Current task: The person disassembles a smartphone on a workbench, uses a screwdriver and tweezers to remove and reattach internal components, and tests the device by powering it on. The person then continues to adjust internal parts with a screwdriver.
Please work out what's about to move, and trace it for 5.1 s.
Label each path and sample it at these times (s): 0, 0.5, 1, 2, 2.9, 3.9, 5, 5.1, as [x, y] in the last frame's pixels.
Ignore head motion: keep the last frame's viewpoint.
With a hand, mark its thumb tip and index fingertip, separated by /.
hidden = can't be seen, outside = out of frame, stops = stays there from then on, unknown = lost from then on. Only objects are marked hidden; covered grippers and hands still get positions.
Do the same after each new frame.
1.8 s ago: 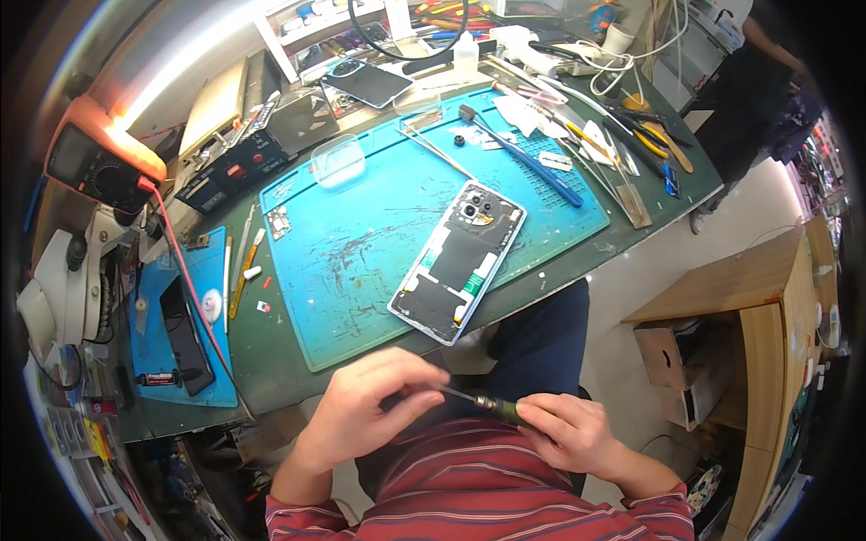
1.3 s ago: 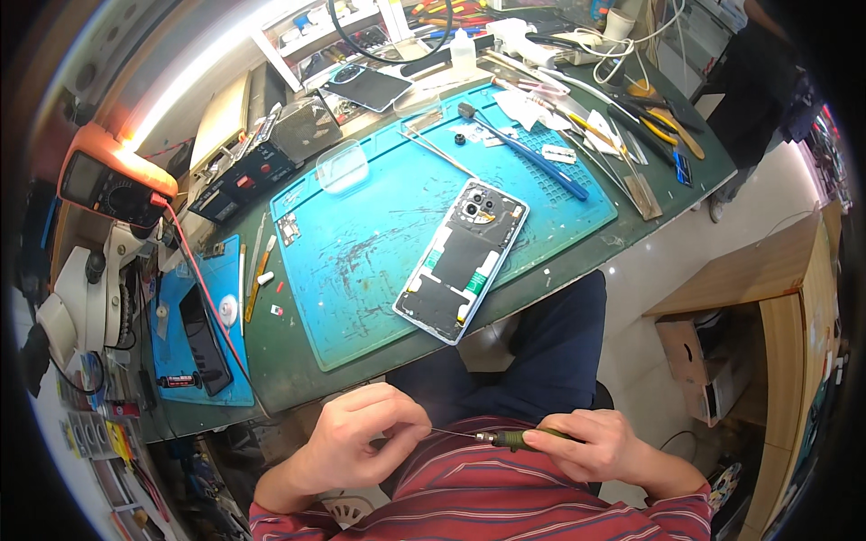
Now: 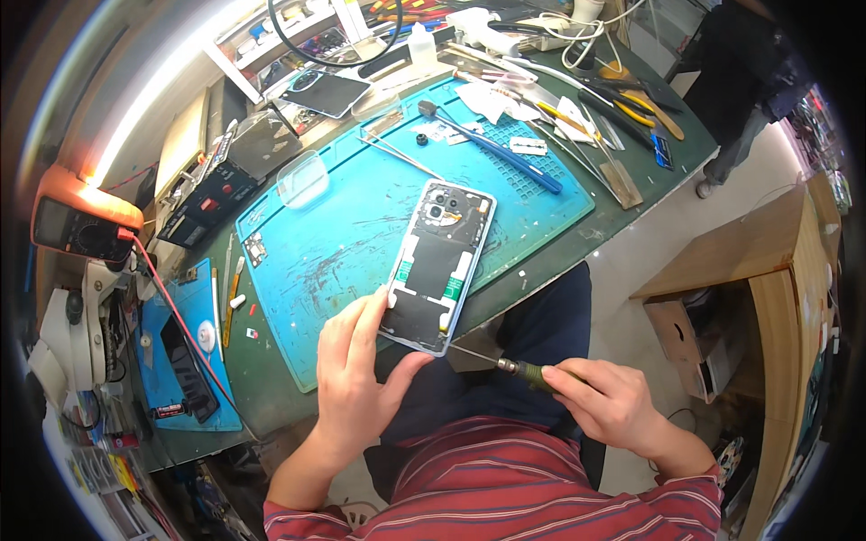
opened smartphone with exposed internals: [437, 266] [440, 263] [438, 262] hidden [439, 255] [394, 308] stops
green rotary tool with thin metal bit: [539, 376] [543, 369] [537, 380] [531, 383] [533, 385] [564, 345] [564, 352] [564, 353]
right hand: [567, 393]/[545, 373] [564, 383]/[547, 364] [557, 392]/[542, 375] [550, 397]/[536, 378] [559, 407]/[543, 380] [590, 369]/[566, 335] [588, 378]/[567, 341] [587, 379]/[567, 342]

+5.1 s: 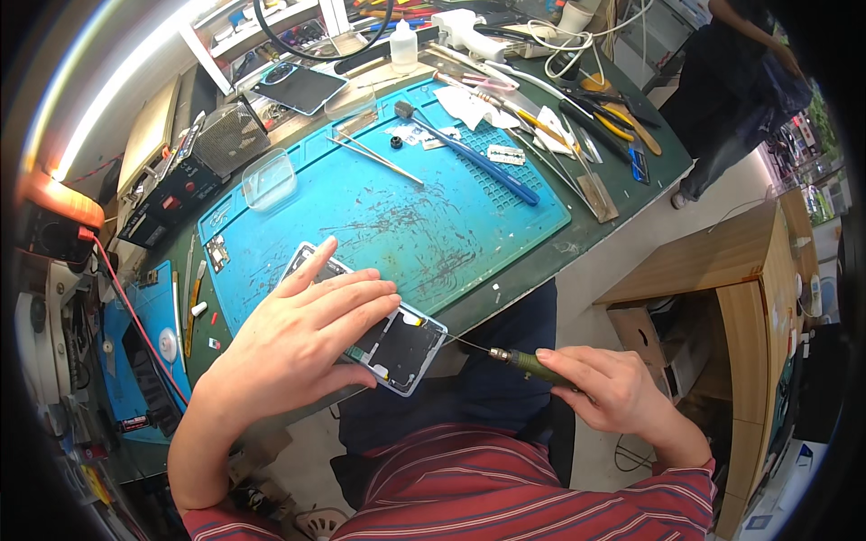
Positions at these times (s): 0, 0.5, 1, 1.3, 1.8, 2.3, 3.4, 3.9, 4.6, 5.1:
green rotary tool with thin metal bit: [536, 364] [538, 363] [539, 361] [540, 361] [541, 360] [535, 368] [525, 377] [523, 382] [521, 384] [520, 388]
right hand: [559, 389]/[540, 354] [561, 393]/[545, 350] [566, 386]/[545, 348] [566, 396]/[547, 347] [574, 384]/[548, 345] [569, 387]/[542, 354] [550, 398]/[531, 367] [551, 402]/[530, 372] [547, 406]/[528, 375] [535, 422]/[525, 376]

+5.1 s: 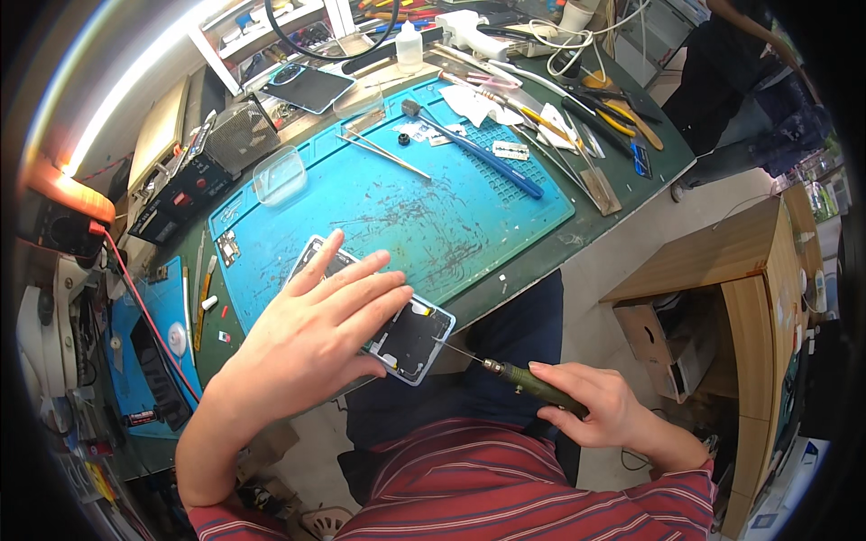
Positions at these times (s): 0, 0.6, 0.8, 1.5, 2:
opened smartphone with exposed internals: [372, 311] [364, 290] [362, 280] stops
green rotary tool with thin metal bit: [526, 380] [526, 352] [528, 324] [526, 324] [516, 345]
left hand: [374, 372]/[407, 293] [416, 323]/[442, 285] [417, 290]/[439, 250] [416, 284]/[463, 252] [399, 315]/[439, 284]
right hand: [542, 414]/[531, 366] [542, 392]/[531, 331] [549, 363]/[533, 305] [554, 355]/[534, 305] [547, 377]/[524, 330]

